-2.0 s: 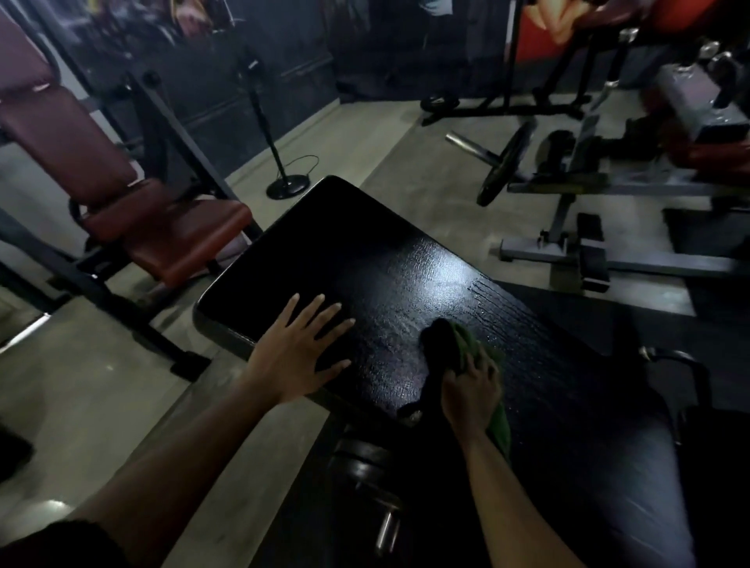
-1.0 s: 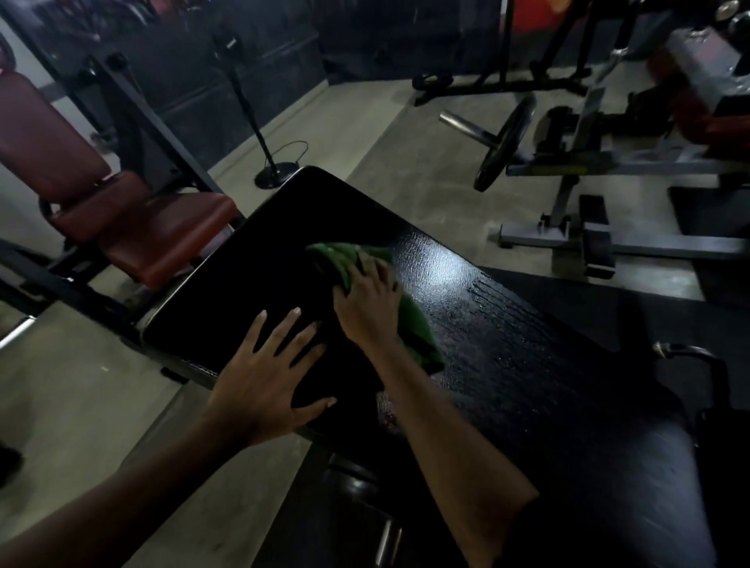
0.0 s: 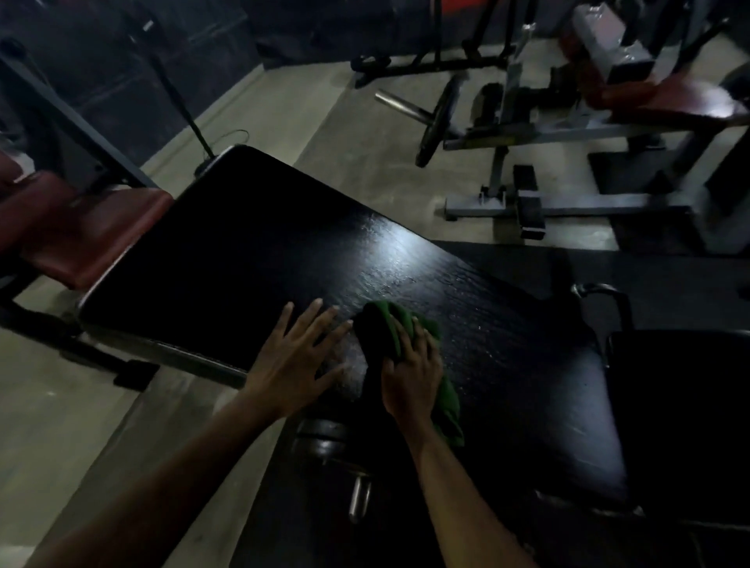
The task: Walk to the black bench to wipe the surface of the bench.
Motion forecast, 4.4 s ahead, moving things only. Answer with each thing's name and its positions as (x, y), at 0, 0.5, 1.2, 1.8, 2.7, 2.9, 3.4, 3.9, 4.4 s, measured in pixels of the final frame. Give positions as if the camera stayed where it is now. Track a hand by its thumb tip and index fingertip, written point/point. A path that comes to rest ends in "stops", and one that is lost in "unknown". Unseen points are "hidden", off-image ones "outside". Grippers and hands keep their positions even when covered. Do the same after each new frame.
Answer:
green cleaning cloth: (417, 354) (421, 357) (437, 317) (504, 290) (555, 410) (537, 411) (567, 437) (479, 361) (499, 339)
left hand: (344, 362)/(336, 329) (358, 370)/(346, 341) (371, 360)/(351, 333) (370, 361)/(355, 327) (433, 379)/(409, 358) (435, 379)/(412, 354) stops
right hand: (387, 360)/(394, 323) (388, 352)/(396, 316) (400, 313)/(408, 283) (483, 280)/(498, 271) (532, 399)/(554, 389) (499, 403)/(520, 390) (539, 430)/(544, 405) (457, 362)/(453, 322) (474, 334)/(481, 309)

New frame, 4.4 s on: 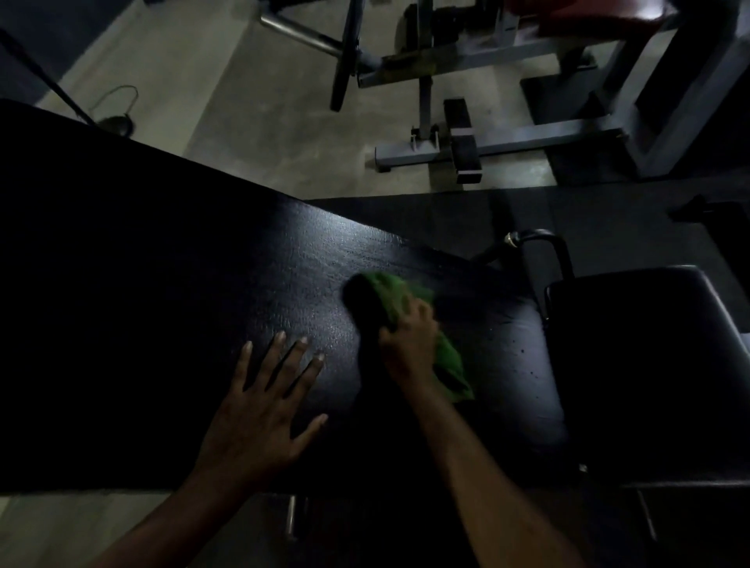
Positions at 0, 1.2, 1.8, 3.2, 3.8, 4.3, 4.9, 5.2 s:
green cleaning cloth: (417, 326) (435, 265) (453, 329) (502, 313) (523, 352) (569, 437) (567, 445) (550, 345)
left hand: (325, 404)/(306, 365) (367, 364)/(363, 318) (393, 349)/(381, 318) (437, 346)/(423, 319) (438, 345)/(423, 320) (455, 390)/(439, 362) (457, 389)/(439, 360) (450, 395)/(447, 356)
right hand: (384, 324)/(394, 290) (407, 257)/(409, 231) (423, 335)/(426, 292) (473, 307)/(483, 280) (496, 332)/(522, 322) (545, 410)/(570, 400) (547, 425)/(565, 415) (526, 332)/(541, 311)

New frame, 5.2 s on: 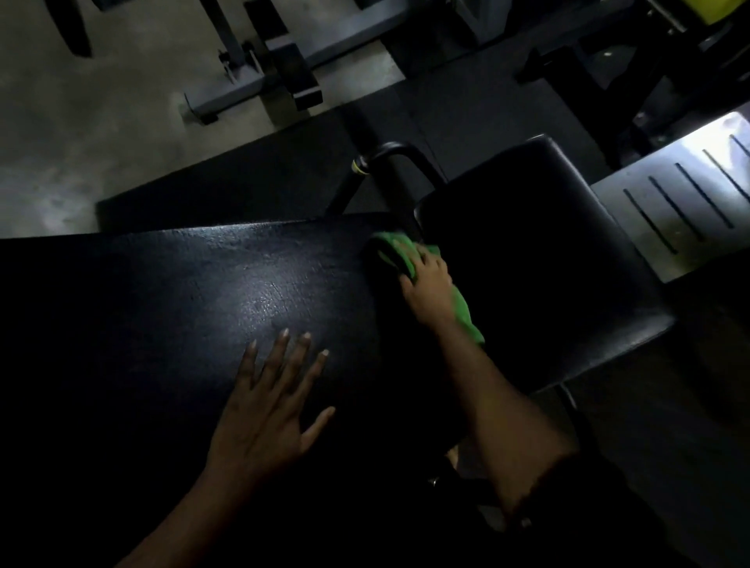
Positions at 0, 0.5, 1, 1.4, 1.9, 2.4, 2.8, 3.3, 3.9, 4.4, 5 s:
green cleaning cloth: (431, 279) (446, 295) (483, 398) (369, 460) (439, 357) (431, 306) (323, 319) (386, 238) (299, 297) (131, 356) (233, 325)
left hand: (328, 405)/(315, 353) (326, 407)/(314, 353) (328, 404)/(308, 361) (278, 430)/(255, 385) (268, 451)/(247, 396) (267, 451)/(248, 394) (266, 452)/(246, 394) (268, 451)/(249, 393) (130, 525)/(106, 457) outside outside
right hand: (403, 275)/(412, 244) (419, 301)/(428, 266) (452, 395)/(485, 372) (308, 488)/(325, 418) (385, 343)/(418, 317) (400, 301)/(424, 279) (275, 334)/(269, 276) (343, 235)/(359, 209) (255, 311)/(262, 270) (49, 397)/(17, 315) (180, 360)/(179, 296)

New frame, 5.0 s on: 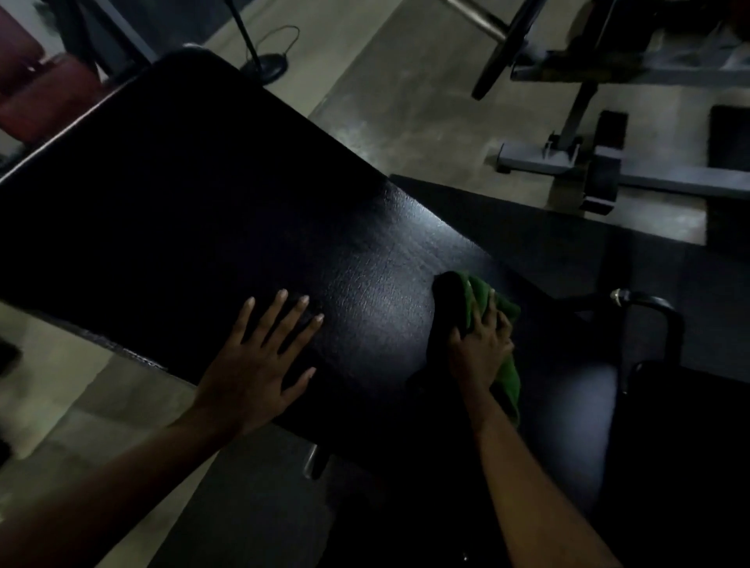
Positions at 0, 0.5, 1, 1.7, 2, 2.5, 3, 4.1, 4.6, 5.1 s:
green cleaning cloth: (487, 335) (387, 422) (336, 352) (402, 205) (336, 320) (347, 204) (295, 174) (197, 156) (74, 214) (178, 87)
left hand: (311, 364)/(312, 310) (302, 375)/(298, 328) (231, 392)/(167, 392) (249, 372)/(179, 377) (241, 375)/(181, 376) (180, 359)/(115, 372) (154, 340)/(105, 348) (146, 347)/(93, 348) (31, 303)/outside (54, 300)/outside
right hand: (449, 328)/(471, 294) (363, 423)/(364, 372) (306, 376)/(285, 331) (378, 222)/(369, 192) (305, 366)/(266, 334) (302, 240)/(288, 204) (257, 198)/(241, 160) (150, 199)/(120, 161) (24, 267)/outside (110, 90)/(130, 69)

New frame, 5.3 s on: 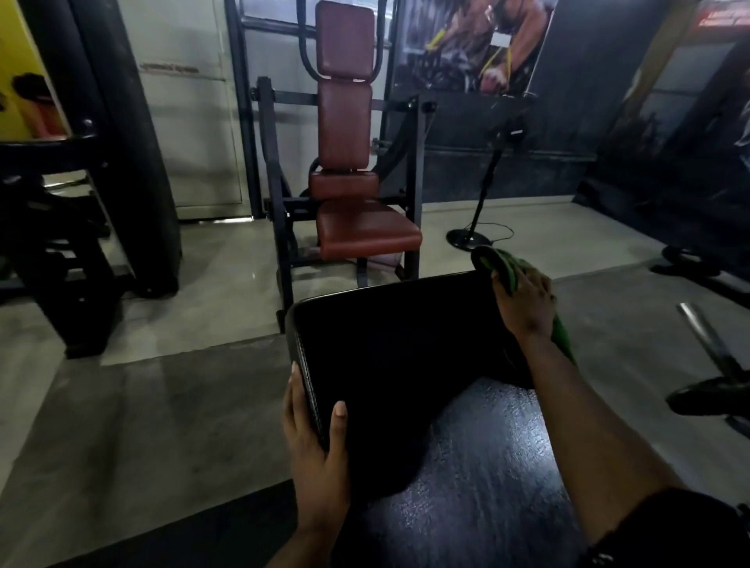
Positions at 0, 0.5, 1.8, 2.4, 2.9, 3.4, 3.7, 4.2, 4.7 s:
green cleaning cloth: (525, 295) (572, 445) (396, 347) outside (515, 411) outside outside outside (12, 563)
left hand: (340, 409)/(299, 365) (336, 405)/(294, 367) (317, 444)/(300, 391) outside/(299, 492) (374, 563)/(326, 505) (372, 561)/(323, 504) (379, 559)/(325, 505) outside outside
right hand: (498, 279)/(512, 265) (535, 421)/(567, 404) (350, 357)/(339, 311) outside/(355, 548) (469, 406)/(466, 363) outside outside outside outside/(0, 507)

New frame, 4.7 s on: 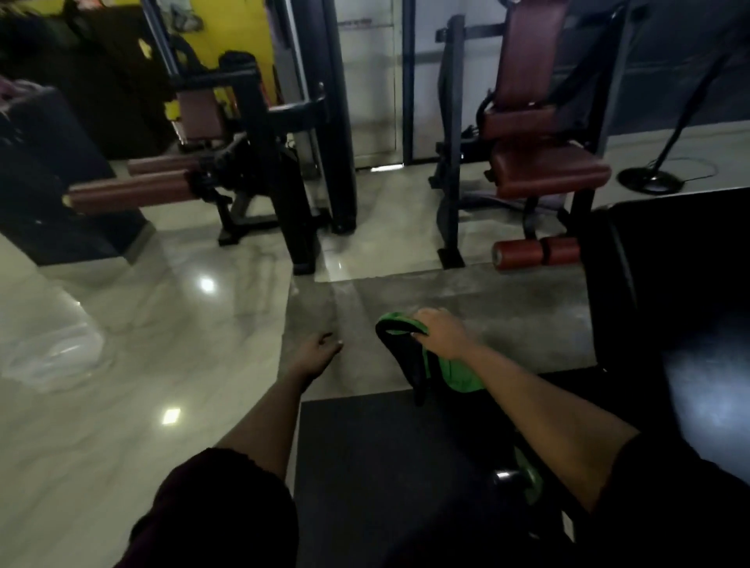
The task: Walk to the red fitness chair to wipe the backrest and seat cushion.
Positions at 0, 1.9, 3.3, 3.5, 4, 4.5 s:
green cleaning cloth: (429, 351) (619, 166) (574, 17) (578, 4) outside outside
left hand: (342, 343)/(329, 335) (576, 139)/(575, 141) outside outside outside outside
right hand: (413, 334)/(412, 324) (621, 144)/(624, 145) (573, 4)/outside outside outside outside

